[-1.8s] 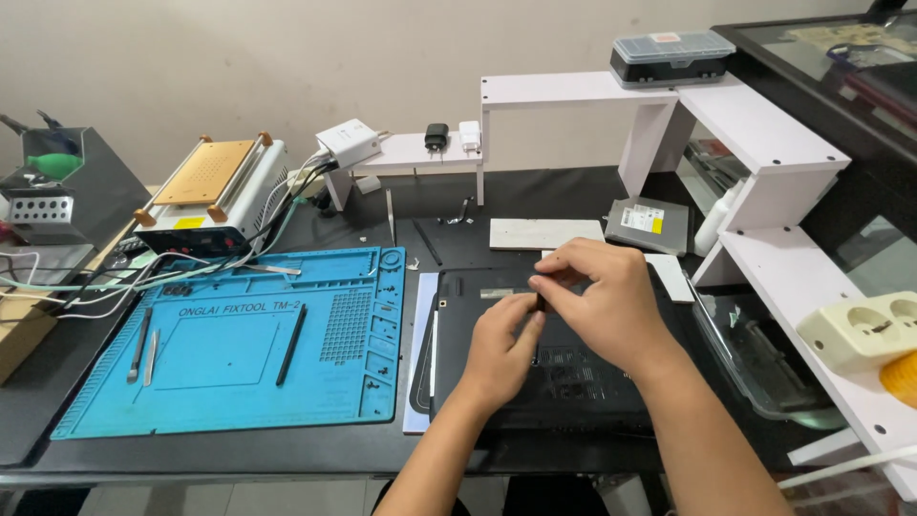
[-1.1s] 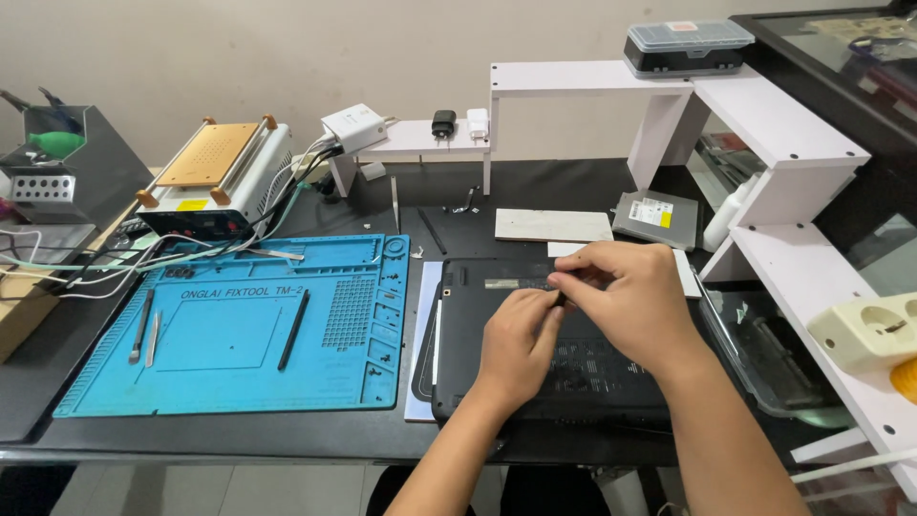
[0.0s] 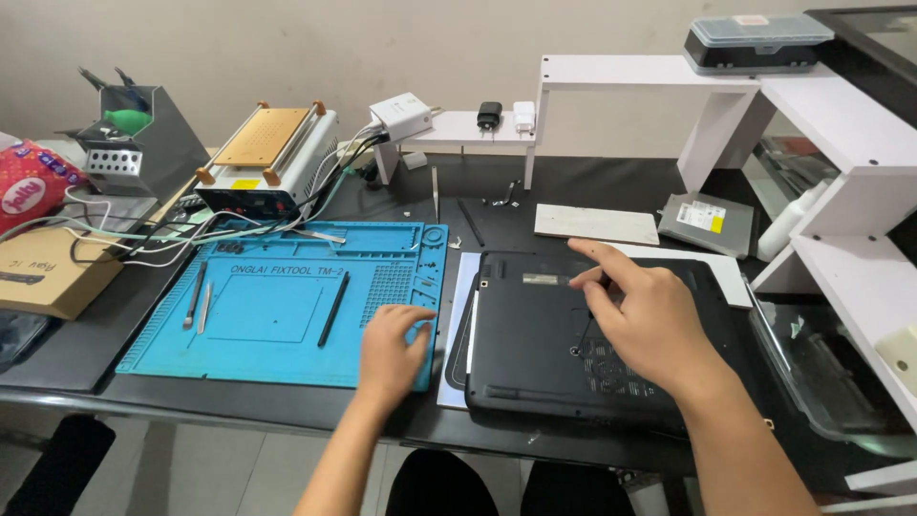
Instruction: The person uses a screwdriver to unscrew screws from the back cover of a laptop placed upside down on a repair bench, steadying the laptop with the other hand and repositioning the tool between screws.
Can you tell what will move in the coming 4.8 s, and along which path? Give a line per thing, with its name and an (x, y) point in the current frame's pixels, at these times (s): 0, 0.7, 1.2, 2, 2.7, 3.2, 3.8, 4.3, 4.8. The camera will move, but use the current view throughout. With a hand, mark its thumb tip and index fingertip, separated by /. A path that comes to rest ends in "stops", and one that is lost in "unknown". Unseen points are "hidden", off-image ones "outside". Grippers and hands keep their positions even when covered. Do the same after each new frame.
black screwdriver with blue cap: (593, 310) (652, 295) (711, 352) (756, 397) (750, 395) (747, 405) (757, 416) (663, 400) (618, 367)
left hand: (427, 325)/(432, 314) (410, 343)/(409, 339) (403, 336)/(403, 332) (434, 341)/(429, 341) (485, 361)/(483, 359) (468, 350)/(469, 347) (478, 356)/(475, 351) (495, 362)/(485, 346) (500, 366)/(490, 354)
right hand: (590, 287)/(572, 245) (661, 284)/(710, 216) (745, 338)/(796, 315) (797, 397)/(857, 383) (797, 396)/(840, 381) (793, 396)/(830, 379) (803, 417)/(843, 401) (707, 397)/(762, 377) (657, 360)/(699, 337)

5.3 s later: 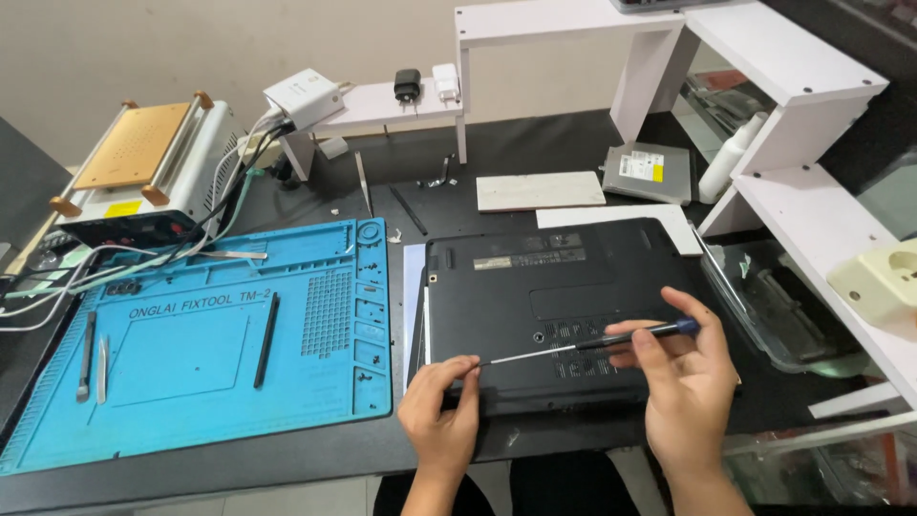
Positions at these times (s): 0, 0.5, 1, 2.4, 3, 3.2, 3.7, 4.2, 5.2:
black screwdriver with blue cap: (592, 343) (594, 341) (575, 340) (589, 371) (571, 376) (580, 368) (581, 374) (593, 363) (726, 345)
tiny black screw: (481, 364) (493, 361) (495, 368) (545, 422) (558, 428) (558, 424) (560, 426) (560, 419) hidden
left hand: (476, 368)/(470, 364) (485, 364)/(481, 360) (488, 370)/(486, 365) (542, 416)/(531, 396) (533, 405)/(531, 398) (532, 403)/(529, 397) (531, 402)/(528, 394) (530, 405)/(528, 393) (478, 385)/(477, 373)
right hand: (641, 329)/(663, 292) (631, 327)/(658, 293) (609, 324)/(618, 298) (592, 349)/(606, 308) (565, 365)/(586, 347) (570, 345)/(596, 312) (567, 348)/(574, 311) (590, 345)/(593, 273) (770, 332)/(806, 310)

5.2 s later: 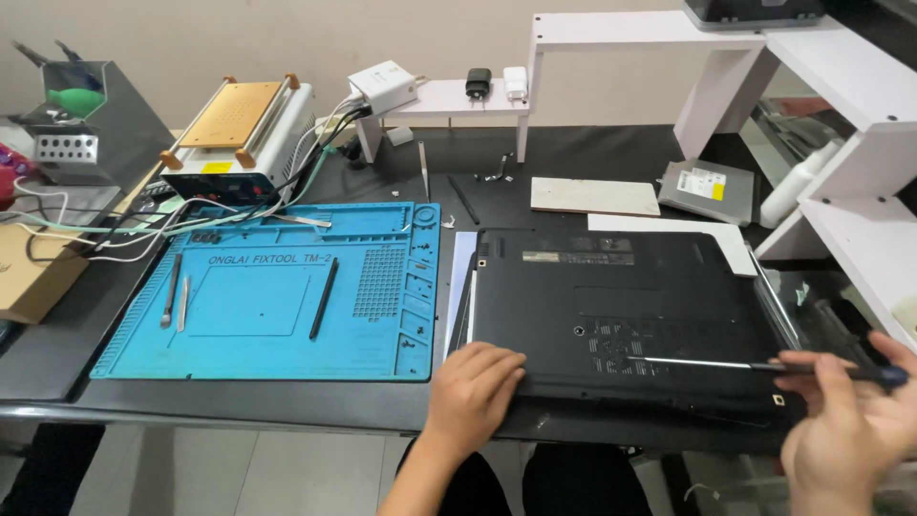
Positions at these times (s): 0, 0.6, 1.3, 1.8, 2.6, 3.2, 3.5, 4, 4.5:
black screwdriver with blue cap: (774, 367) (772, 386) (764, 386) (763, 382) (767, 385) (760, 386) stops
left hand: (514, 368)/(514, 356) (401, 337)/(409, 322) (401, 335)/(408, 318) (413, 332)/(418, 321) (406, 283)/(403, 278) (415, 293)/(408, 290) (405, 289)/(402, 285) (406, 296)/(398, 293) (393, 290)/(393, 293)
right hand: (824, 359)/(867, 340) (834, 388)/(848, 366) (818, 382)/(844, 370) (813, 379)/(838, 370) stops

